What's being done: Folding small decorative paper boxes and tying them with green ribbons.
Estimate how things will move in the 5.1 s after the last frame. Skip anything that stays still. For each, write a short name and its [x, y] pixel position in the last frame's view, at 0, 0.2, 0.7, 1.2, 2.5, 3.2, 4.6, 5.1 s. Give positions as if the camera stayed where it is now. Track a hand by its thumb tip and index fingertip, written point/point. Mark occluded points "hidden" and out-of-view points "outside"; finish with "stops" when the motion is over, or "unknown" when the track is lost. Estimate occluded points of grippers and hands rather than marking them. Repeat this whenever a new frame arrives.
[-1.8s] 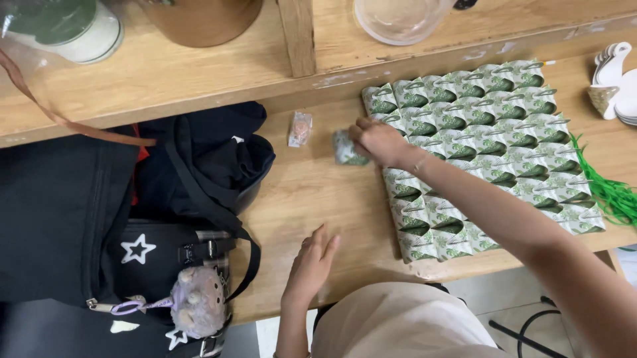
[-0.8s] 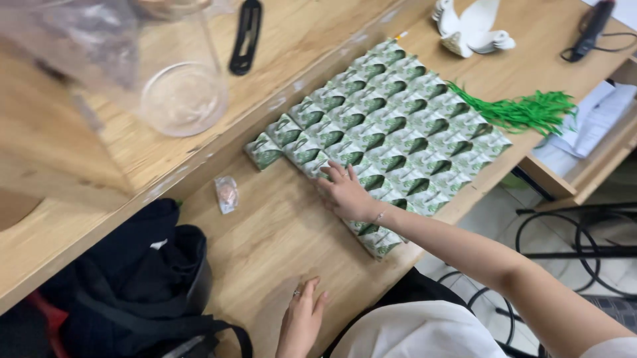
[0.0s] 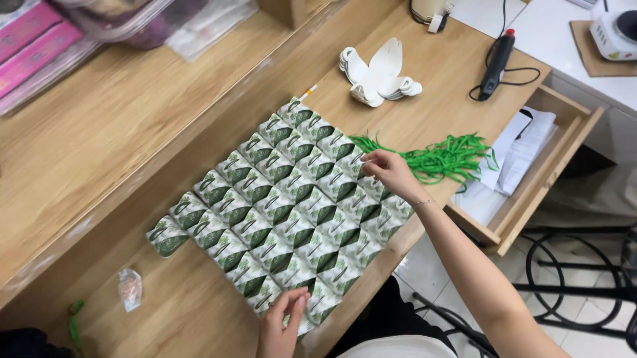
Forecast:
petal-shaped foldable paper box: [378, 78] [378, 78] [374, 79] [377, 71] [350, 97] outside outside outside
pink item in clear wrapper: [129, 289] [129, 289] [129, 289] [129, 289] [129, 289] [129, 289] outside outside
left hand: [301, 299]/[304, 290] [335, 272]/[337, 264] [356, 241]/[356, 235] [373, 195]/[370, 195] [304, 235]/[319, 228] outside outside outside/[144, 352]
right hand: [366, 165]/[362, 163] [370, 123]/[368, 118] [350, 97]/[352, 98] [374, 86]/[377, 88] [357, 122]/[359, 119] [181, 346]/[171, 353] outside/[64, 357] outside

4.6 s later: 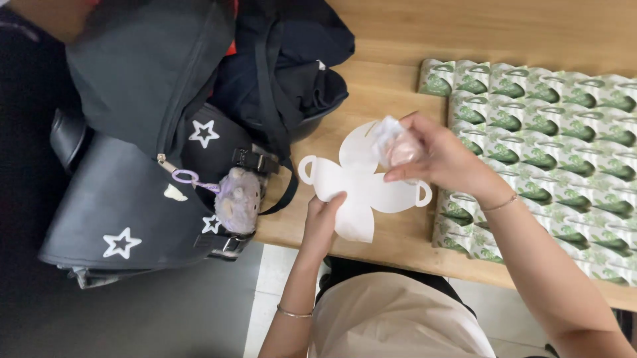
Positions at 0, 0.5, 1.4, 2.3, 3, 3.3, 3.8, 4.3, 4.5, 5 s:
petal-shaped foldable paper box: [360, 185] [399, 190] [446, 181] [456, 205] [474, 209] [482, 206] [477, 208] [471, 204] [473, 202] [469, 198]
pink item in clear wrapper: [398, 145] [390, 191] hidden hidden hidden hidden hidden hidden hidden hidden
left hand: [343, 194]/[348, 186] [401, 207]/[396, 183] [433, 200]/[442, 153] [409, 156]/[419, 136] [457, 191]/[460, 185] [469, 207]/[474, 180] [469, 201]/[466, 195] [458, 194]/[454, 191] [460, 191]/[456, 189] [452, 190]/[443, 159]
right hand: [392, 172]/[398, 133] [398, 217]/[395, 175] [468, 200]/[473, 176] [488, 195]/[475, 175] [487, 203]/[478, 184] [494, 198]/[485, 180] [489, 204]/[487, 185] [471, 205]/[471, 188] [475, 201]/[476, 185] [493, 199]/[490, 185]

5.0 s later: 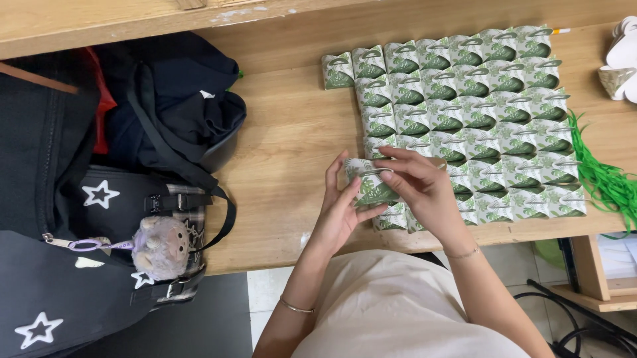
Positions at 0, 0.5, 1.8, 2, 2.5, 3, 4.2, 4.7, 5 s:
petal-shaped foldable paper box: [370, 184] [373, 177] [371, 180] [367, 181] [367, 200] [357, 217] [353, 170] stops
green ribbon: hidden hidden hidden hidden hidden hidden hidden outside [573, 130]
left hand: [354, 181]/[344, 153] [349, 170]/[346, 151] [356, 174]/[346, 165] [365, 179]/[352, 159] [371, 195]/[355, 171] [372, 242]/[362, 191] [395, 206]/[396, 206] [451, 215]/[455, 209] [498, 215]/[500, 174]
right hand: [385, 180]/[378, 168] [405, 180]/[410, 140] [392, 186]/[391, 170] [389, 189]/[388, 176] [378, 204]/[383, 198] [374, 228]/[373, 218] [597, 180]/[604, 185] outside [543, 191]/[538, 181]

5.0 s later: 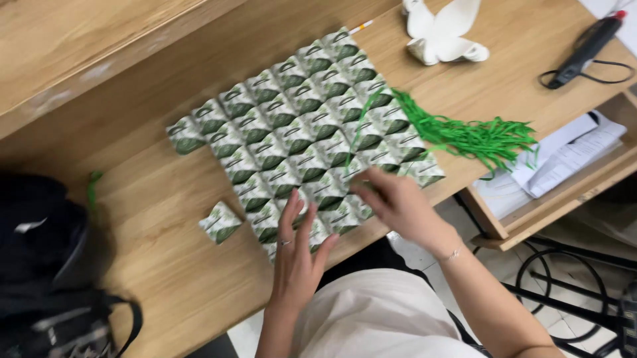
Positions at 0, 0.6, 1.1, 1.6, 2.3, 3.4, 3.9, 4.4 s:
petal-shaped foldable paper box: [220, 223] [220, 223] [220, 223] [220, 223] [214, 259] [154, 302] outside outside
green ribbon: [360, 127] [235, 282] [200, 282] [254, 258] [238, 256] [224, 249] [199, 259] [206, 252]
left hand: [330, 233]/[306, 198] [230, 292]/[230, 276] [193, 282]/[216, 274] [226, 265]/[220, 251] [231, 247]/[233, 241] [211, 250]/[209, 250] [178, 255]/[165, 248] [195, 249]/[194, 241]
right hand: [359, 193]/[356, 184] [247, 294]/[243, 286] [236, 283]/[235, 265] [260, 235]/[256, 226] [240, 245]/[238, 245] [243, 248]/[246, 248] [239, 248]/[222, 243] [222, 242]/[222, 244]

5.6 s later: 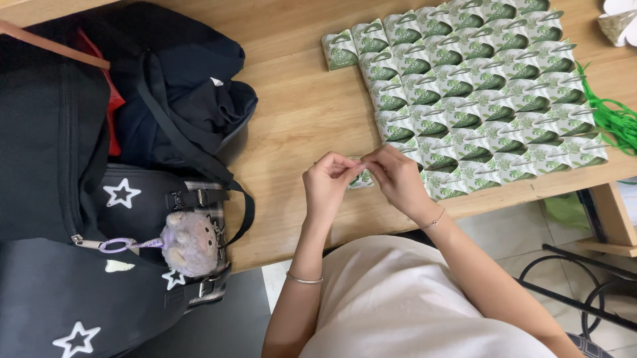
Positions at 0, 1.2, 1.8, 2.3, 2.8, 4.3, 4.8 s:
green ribbon: [359, 165] [358, 165] [346, 163] [342, 164] [342, 172] [339, 164] [335, 161]
left hand: [361, 165]/[353, 165] [290, 170]/[284, 168] [273, 186]/[272, 182] [336, 164]/[335, 158] [327, 177]/[322, 183] [336, 164]/[334, 160] [331, 161]/[328, 158]
right hand: [368, 167]/[364, 159] [432, 165]/[441, 165] [424, 147]/[434, 150] [351, 169]/[352, 164] [358, 175]/[365, 177] [342, 165]/[338, 160] [339, 169]/[339, 152]

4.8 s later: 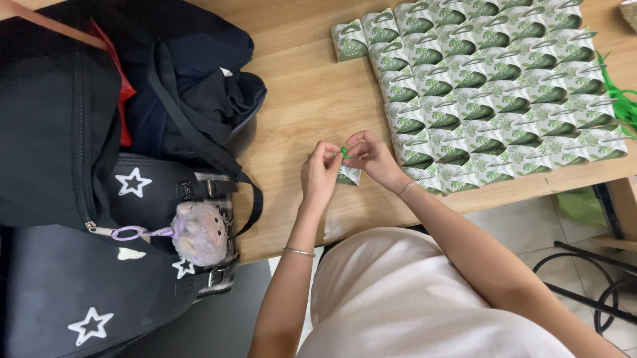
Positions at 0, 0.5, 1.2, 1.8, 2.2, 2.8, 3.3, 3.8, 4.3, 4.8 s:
petal-shaped foldable paper box: [347, 172] [347, 172] [347, 172] [347, 172] [347, 172] [345, 156] [339, 131] [333, 130] stops
green ribbon: [343, 153] [348, 160] [345, 168] [342, 163] [341, 163] [342, 162] [329, 138] [310, 131] stops
left hand: [339, 153]/[336, 150] [339, 164]/[340, 160] [340, 161]/[342, 162] [323, 160]/[318, 156] [321, 161]/[310, 163] [348, 185]/[323, 139] [339, 154]/[321, 127] [377, 150]/[356, 111] [416, 169]/[408, 145] [494, 146]/[475, 117]
right hand: [347, 162]/[348, 144] [348, 165]/[349, 149] [348, 173]/[352, 166] [363, 167]/[366, 160] [365, 163]/[371, 156] [386, 161]/[392, 153] [439, 164]/[441, 158] [613, 156]/[620, 153] [612, 106]/[631, 95] outside

